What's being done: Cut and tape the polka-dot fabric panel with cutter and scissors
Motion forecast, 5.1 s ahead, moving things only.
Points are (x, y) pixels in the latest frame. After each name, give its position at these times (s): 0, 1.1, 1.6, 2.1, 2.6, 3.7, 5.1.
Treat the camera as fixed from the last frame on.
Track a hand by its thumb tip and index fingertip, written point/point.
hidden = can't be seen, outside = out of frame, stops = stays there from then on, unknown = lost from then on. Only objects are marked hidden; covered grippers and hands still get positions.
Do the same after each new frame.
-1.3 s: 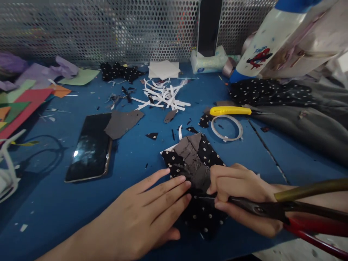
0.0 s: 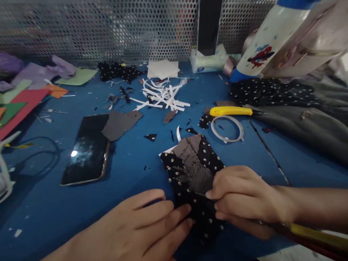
scissors with yellow and red handles: (285, 231) (283, 230) (292, 241) (289, 237) (296, 231) (285, 215) (235, 144)
left hand: (178, 256)/(193, 225) (165, 184)/(168, 153) (162, 168)/(174, 158) (164, 184)/(177, 167) (166, 189)/(177, 171) (171, 199)/(181, 181) (168, 203)/(176, 182)
right hand: (222, 213)/(223, 216) (216, 212)/(220, 212) (223, 224)/(229, 224) (225, 224)/(230, 223) (226, 218)/(228, 219) (228, 214)/(231, 219) (189, 170)/(188, 167)

